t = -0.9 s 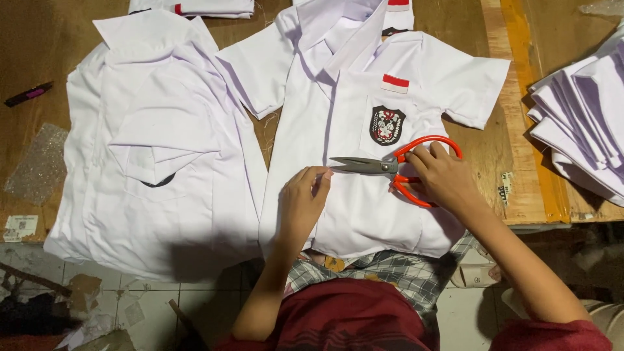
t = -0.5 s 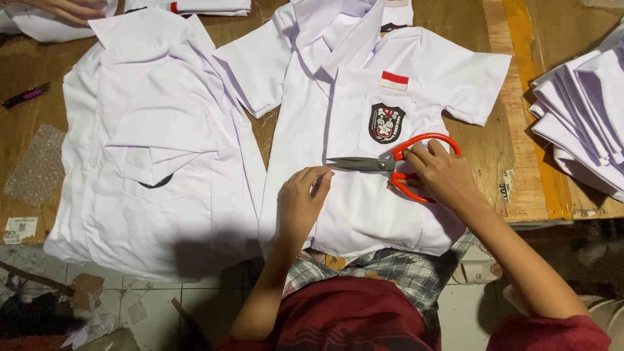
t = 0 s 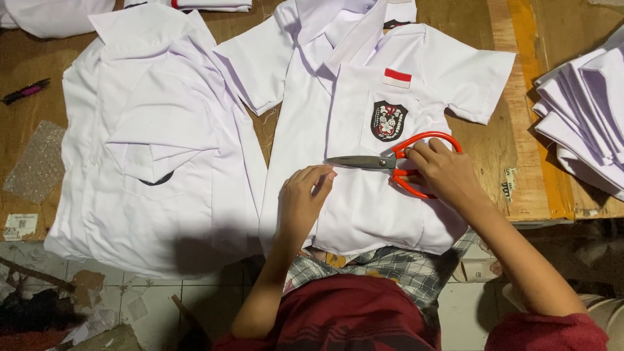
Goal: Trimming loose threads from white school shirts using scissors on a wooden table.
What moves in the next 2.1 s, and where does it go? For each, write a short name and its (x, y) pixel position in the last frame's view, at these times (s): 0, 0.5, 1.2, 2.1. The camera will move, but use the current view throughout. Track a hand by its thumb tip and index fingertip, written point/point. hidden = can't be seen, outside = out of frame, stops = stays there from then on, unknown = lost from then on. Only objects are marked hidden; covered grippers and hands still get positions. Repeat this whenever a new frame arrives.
red-handled scissors: (394, 164) (395, 205) (386, 210) (415, 185)
left hand: (332, 173)/(333, 175) (323, 185)/(328, 187) (322, 188)/(327, 190) (323, 175)/(316, 174)
right hand: (412, 176)/(409, 154) (401, 236)/(413, 195) (393, 229)/(405, 203) (417, 204)/(430, 182)

